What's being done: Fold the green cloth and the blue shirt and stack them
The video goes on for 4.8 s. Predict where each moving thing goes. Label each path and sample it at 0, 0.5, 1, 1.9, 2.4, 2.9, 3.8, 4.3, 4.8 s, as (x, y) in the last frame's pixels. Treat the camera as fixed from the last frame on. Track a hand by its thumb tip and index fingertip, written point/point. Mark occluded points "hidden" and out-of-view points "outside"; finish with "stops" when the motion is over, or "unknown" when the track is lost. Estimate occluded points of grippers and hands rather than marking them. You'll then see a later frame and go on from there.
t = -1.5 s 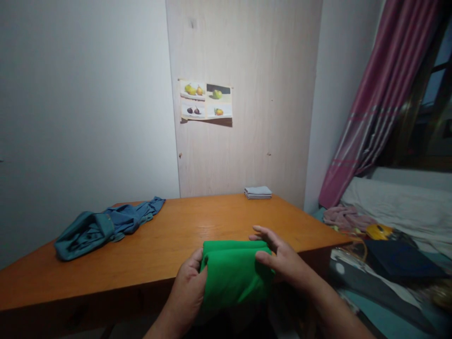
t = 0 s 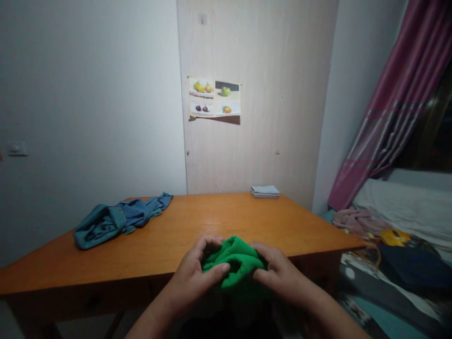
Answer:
folded green cloth: (237, 266) (236, 263) (235, 263) (226, 257) (226, 263) (225, 243) (231, 235) stops
left hand: (226, 267)/(224, 249) (229, 272)/(223, 259) (225, 263)/(220, 252) (194, 244)/(203, 239) (199, 261)/(207, 258) (198, 240)/(200, 242) (204, 250)/(207, 240) (220, 253)/(225, 237) (219, 251)/(220, 244)
right hand: (251, 274)/(244, 264) (252, 270)/(244, 251) (248, 275)/(238, 257) (252, 258)/(236, 240) (252, 263)/(236, 246) (250, 247)/(238, 231) (239, 255)/(229, 241) (267, 229)/(263, 225) (262, 233)/(257, 234)

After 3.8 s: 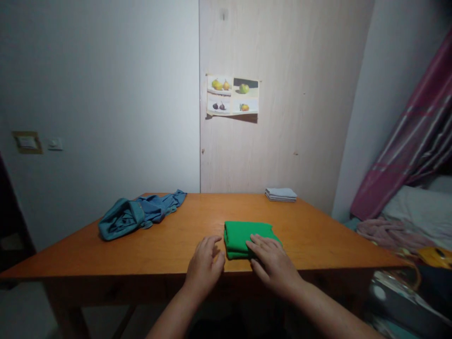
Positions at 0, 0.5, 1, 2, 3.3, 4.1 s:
left hand: (221, 252)/(224, 241) (236, 256)/(243, 240) (236, 254)/(237, 247) (234, 258)/(238, 247) (225, 231)/(227, 235) (228, 230)/(229, 233)
right hand: (258, 261)/(247, 245) (287, 235)/(283, 230) (282, 240)/(276, 239) (261, 242)/(257, 232) (235, 235)/(236, 227) (235, 242)/(231, 231)

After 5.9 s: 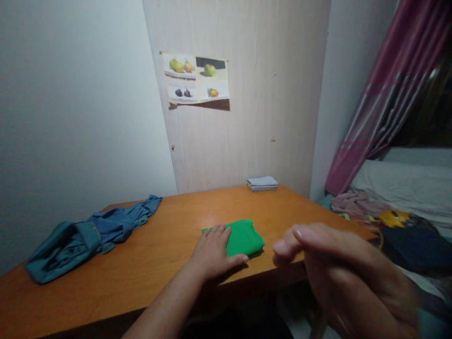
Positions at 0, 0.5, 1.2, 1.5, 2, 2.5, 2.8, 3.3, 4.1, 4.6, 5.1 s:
folded green cloth: (235, 240) (235, 240) (235, 240) (235, 240) (235, 240) (235, 240) (235, 240) (232, 239) (230, 239) stops
left hand: (247, 259)/(232, 230) (235, 265)/(225, 228) (232, 240)/(223, 227) (230, 240)/(224, 228) (233, 240)/(224, 227) (235, 240)/(223, 226) (236, 240)/(222, 226) (238, 259)/(230, 232) (227, 225)/(221, 231) (228, 252)/(228, 232) (243, 257)/(232, 231)
right hand: (317, 263)/(296, 237) (271, 235)/(265, 231) (257, 226)/(250, 223) (228, 232)/(226, 224) (232, 234)/(229, 225) (261, 220)/(254, 217) (259, 223)/(253, 222) (258, 223)/(252, 223) (259, 223)/(252, 224) (258, 223)/(252, 223) (241, 238)/(238, 227)

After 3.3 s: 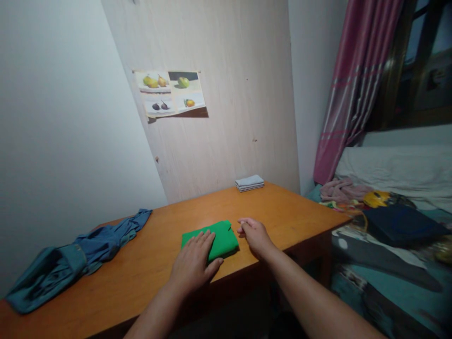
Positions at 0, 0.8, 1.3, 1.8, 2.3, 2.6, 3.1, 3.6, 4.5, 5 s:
left hand: (221, 261)/(214, 235) (209, 229)/(206, 236) (213, 256)/(213, 235) (226, 258)/(216, 234) (204, 248)/(196, 236) (200, 254)/(193, 238) (173, 245)/(181, 241) (180, 252)/(179, 247) (205, 269)/(208, 246) (204, 268)/(208, 246)
right hand: (241, 223)/(236, 224) (241, 222)/(236, 225) (240, 222)/(236, 224) (224, 240)/(223, 230) (227, 241)/(224, 230) (233, 239)/(224, 232) (236, 230)/(229, 228) (233, 229)/(231, 222) (232, 256)/(222, 239) (228, 249)/(225, 247)

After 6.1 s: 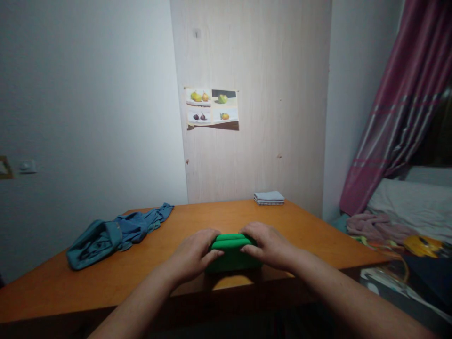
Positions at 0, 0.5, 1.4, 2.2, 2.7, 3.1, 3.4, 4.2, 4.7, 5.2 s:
folded green cloth: (232, 252) (233, 252) (240, 251) (250, 246) (249, 242) (249, 237) (248, 237) (247, 234) (245, 242) (241, 242)
left hand: (221, 253)/(220, 247) (231, 256)/(227, 245) (201, 215)/(225, 237) (236, 252)/(239, 228) (234, 254)/(226, 232) (227, 245)/(225, 243) (229, 245)/(223, 261) (225, 252)/(225, 250) (230, 254)/(219, 250) (230, 239)/(224, 237)
right hand: (243, 251)/(240, 241) (240, 249)/(238, 242) (257, 226)/(250, 222) (263, 226)/(255, 225) (264, 225)/(258, 223) (265, 223)/(259, 221) (264, 222)/(259, 219) (263, 221)/(259, 219) (262, 223)/(257, 221) (257, 223)/(253, 223)

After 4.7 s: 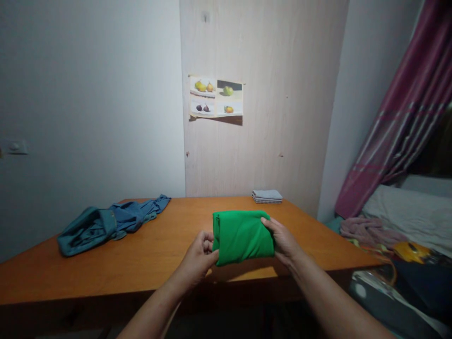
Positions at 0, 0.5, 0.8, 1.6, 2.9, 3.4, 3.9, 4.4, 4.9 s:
folded green cloth: (243, 237) (239, 237) (239, 238) (230, 239) (238, 255) stops
left hand: (227, 249)/(217, 244) (228, 234)/(221, 231) (216, 231)/(220, 234) (215, 222)/(212, 219) (212, 240)/(215, 229) (237, 257)/(231, 241) (235, 263)/(230, 246) (233, 262)/(231, 249) (237, 287)/(232, 253)
right hand: (262, 220)/(256, 217) (257, 219)/(252, 219) (258, 219)/(251, 220) (258, 222)/(259, 222) (263, 224)/(263, 233) (236, 242)/(236, 232) (235, 239)/(235, 229) (226, 248)/(226, 239) (270, 233)/(266, 238)

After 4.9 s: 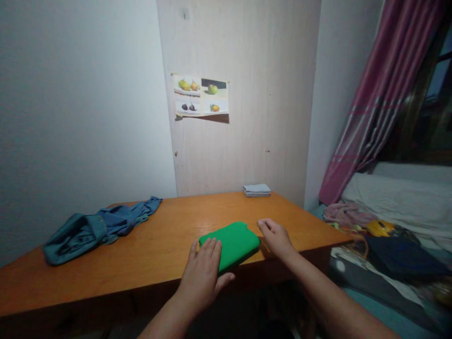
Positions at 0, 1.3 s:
folded green cloth: (230, 245) (257, 199)
left hand: (230, 274)/(224, 245) (228, 219)/(224, 218)
right hand: (258, 223)/(255, 228) (260, 202)/(261, 200)

